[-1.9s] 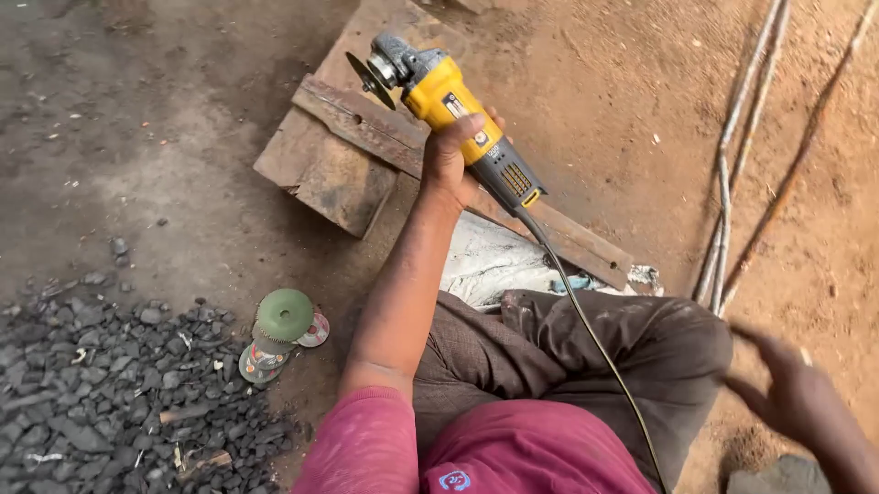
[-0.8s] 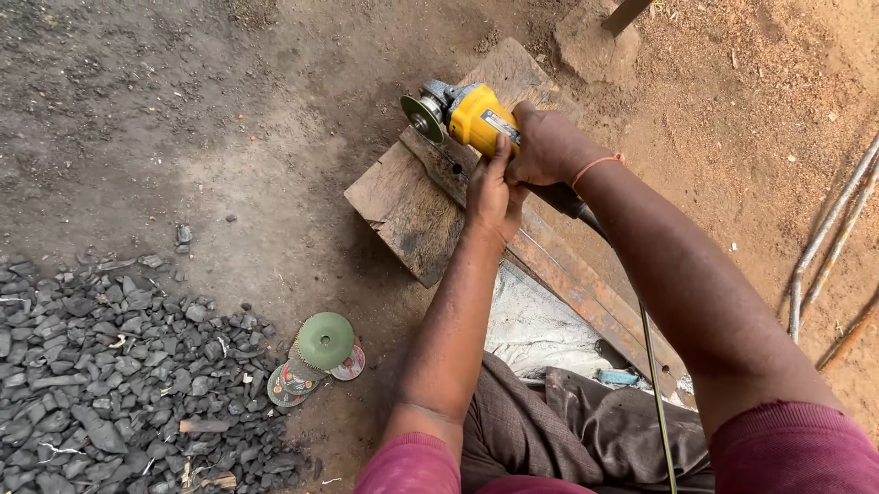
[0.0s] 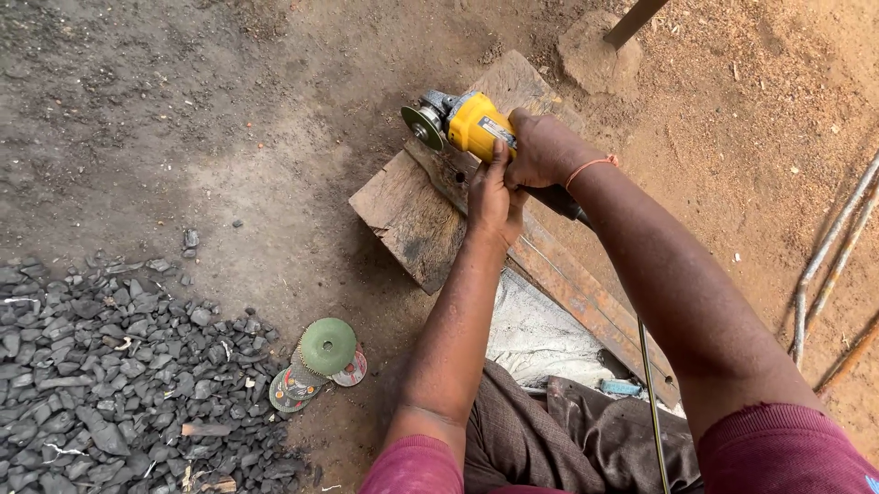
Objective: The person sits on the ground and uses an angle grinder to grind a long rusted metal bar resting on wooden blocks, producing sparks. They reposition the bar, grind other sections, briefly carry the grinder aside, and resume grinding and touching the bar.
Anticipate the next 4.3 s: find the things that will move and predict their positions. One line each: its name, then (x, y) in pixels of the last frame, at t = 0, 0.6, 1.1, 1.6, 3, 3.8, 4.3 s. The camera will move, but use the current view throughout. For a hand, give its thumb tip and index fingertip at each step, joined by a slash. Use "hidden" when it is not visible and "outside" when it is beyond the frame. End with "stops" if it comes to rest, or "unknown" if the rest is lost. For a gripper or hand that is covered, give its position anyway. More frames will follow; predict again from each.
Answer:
left hand: (494, 145)/(509, 137) (489, 143)/(510, 144) (490, 142)/(514, 143) (496, 141)/(521, 137) (503, 150)/(526, 144) (509, 152)/(531, 145) (512, 156)/(531, 154)

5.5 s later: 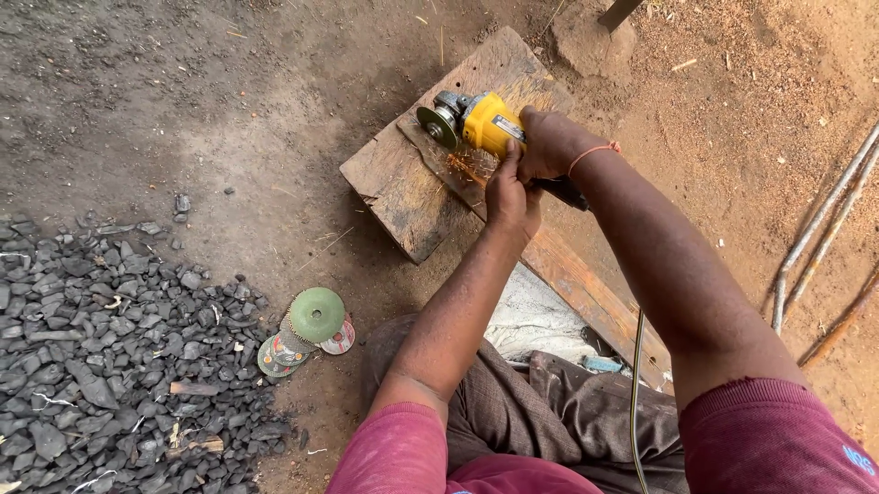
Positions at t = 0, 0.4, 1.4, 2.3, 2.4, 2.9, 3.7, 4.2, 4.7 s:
yellow angle grinder: (499, 128) (497, 126) (480, 122) (484, 132) (499, 130) (596, 155) (541, 130) (532, 136) (529, 138)
left hand: (507, 142)/(528, 139) (508, 145)/(526, 143) (487, 138)/(509, 137) (495, 147)/(515, 144) (513, 146)/(528, 141) (612, 176)/(617, 172) (549, 149)/(561, 147) (545, 152)/(559, 155) (542, 155)/(558, 159)
right hand: (522, 179)/(528, 132) (523, 178)/(526, 129) (506, 167)/(513, 121) (512, 179)/(517, 138) (528, 181)/(531, 138) (611, 200)/(626, 155) (559, 185)/(561, 134) (563, 184)/(561, 138) (557, 189)/(558, 137)

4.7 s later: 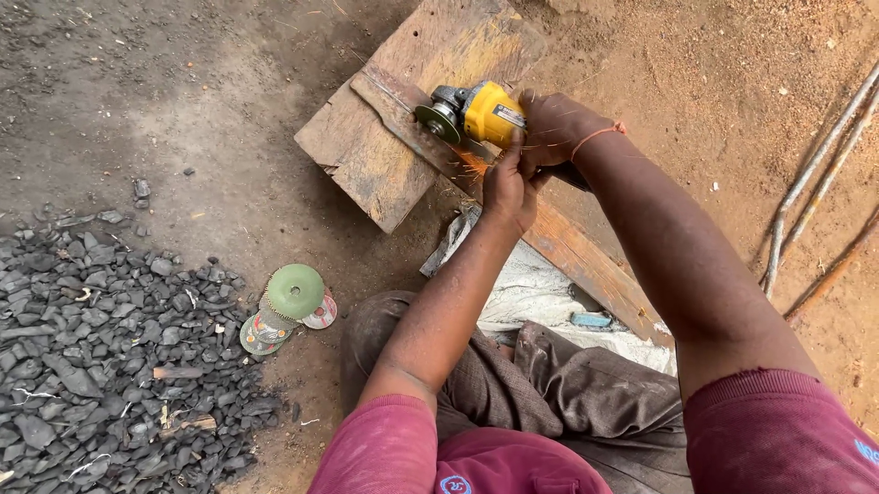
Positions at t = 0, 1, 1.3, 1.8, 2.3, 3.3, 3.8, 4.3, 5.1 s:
yellow angle grinder: (499, 117) (502, 120) (504, 124) (505, 127) (508, 133) (511, 143) stops
left hand: (515, 135)/(536, 136) (517, 137)/(538, 139) (517, 142)/(537, 139) (518, 144)/(538, 145) (522, 151)/(538, 154) (528, 159)/(544, 170) (530, 159)/(544, 175) (529, 161)/(543, 175) (530, 165)/(551, 184)
right hand: (529, 172)/(530, 113) (531, 174)/(531, 122) (535, 181)/(534, 128) (533, 182)/(535, 129) (530, 184)/(535, 132) (532, 191)/(535, 146) stops

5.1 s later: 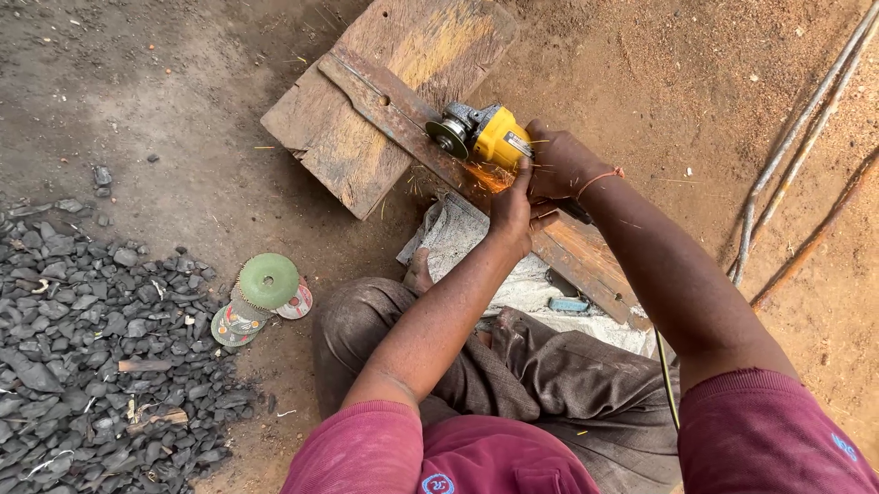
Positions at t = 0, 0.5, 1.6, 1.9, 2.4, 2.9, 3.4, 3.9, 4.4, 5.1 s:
yellow angle grinder: (507, 141) (506, 144) (528, 148) (523, 144) (498, 127) (486, 119) (483, 118) (491, 121) (507, 136) (510, 140)
left hand: (525, 159)/(545, 179) (522, 163)/(548, 180) (539, 172)/(542, 176) (540, 166)/(538, 170) (515, 146)/(521, 150) (503, 135)/(510, 142) (500, 135)/(513, 141) (507, 142)/(518, 150) (525, 154)/(534, 159) (526, 160)/(535, 166)
right hand: (527, 187)/(532, 141) (527, 189)/(532, 145) (531, 188)/(546, 142) (532, 186)/(547, 141) (512, 170)/(519, 116) (504, 165)/(510, 113) (504, 166)/(509, 114) (511, 171)/(516, 118) (523, 186)/(530, 134) (525, 189)/(530, 137)

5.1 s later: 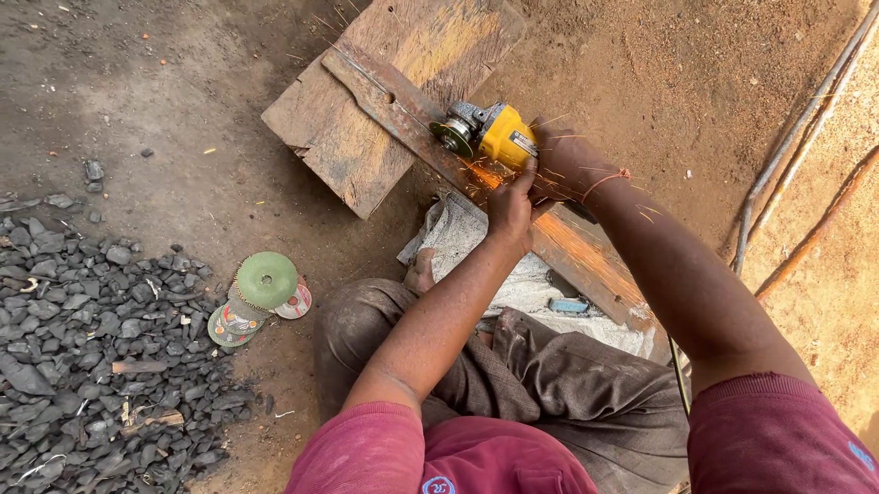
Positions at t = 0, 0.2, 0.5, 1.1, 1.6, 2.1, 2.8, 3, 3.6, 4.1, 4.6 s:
yellow angle grinder: (512, 141) (511, 144) (510, 144) (516, 148) (517, 147) (523, 151) (529, 150) (529, 154) (703, 202) (756, 330) (672, 352)
left hand: (528, 161)/(536, 168) (529, 166)/(536, 170) (527, 164)/(536, 167) (533, 167)/(540, 170) (534, 167)/(538, 168) (538, 170)/(549, 175) (543, 170)/(561, 175) (543, 171)/(565, 177) (500, 348)/(474, 337) (458, 407)/(466, 369) (453, 202)/(444, 199)
right hand: (527, 190)/(532, 138) (528, 189)/(537, 143) (528, 194)/(537, 144) (533, 199)/(541, 147) (535, 197)/(542, 147) (545, 197)/(551, 151) (553, 187)/(558, 148) (554, 195)/(560, 156) (672, 249)/(703, 204) (732, 345)/(717, 330) (680, 362)/(650, 342)

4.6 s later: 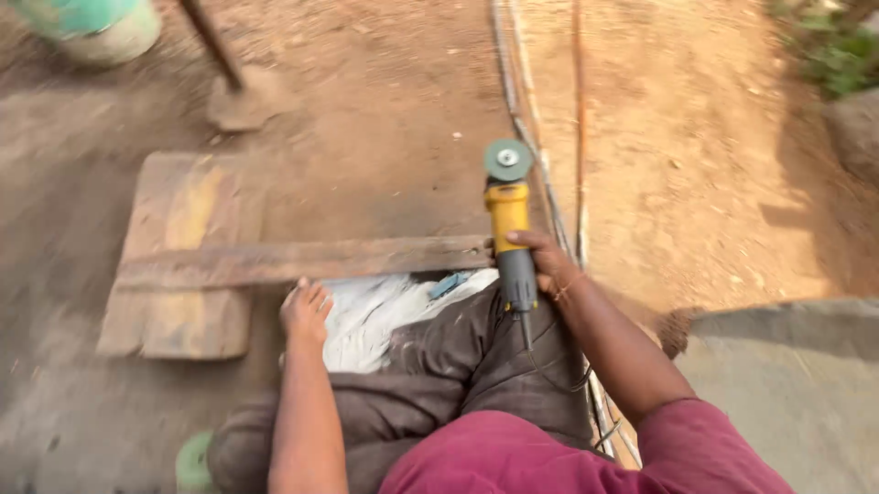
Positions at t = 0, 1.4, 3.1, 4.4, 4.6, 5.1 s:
yellow angle grinder: (511, 226) (488, 227) (465, 249) (235, 235) (233, 235) (228, 242)
long rusted metal bar: (309, 261) (223, 273) (173, 300) stops
left hand: (308, 277)/(311, 278) (258, 284)/(265, 286) (423, 288)/(441, 289) (234, 243)/(273, 227) (230, 243)/(268, 227) (233, 247)/(267, 231)
right hand: (514, 230)/(499, 233) (489, 242)/(477, 237) (464, 248)/(459, 244) (272, 259)/(250, 219) (271, 256)/(251, 219) (264, 265)/(242, 224)

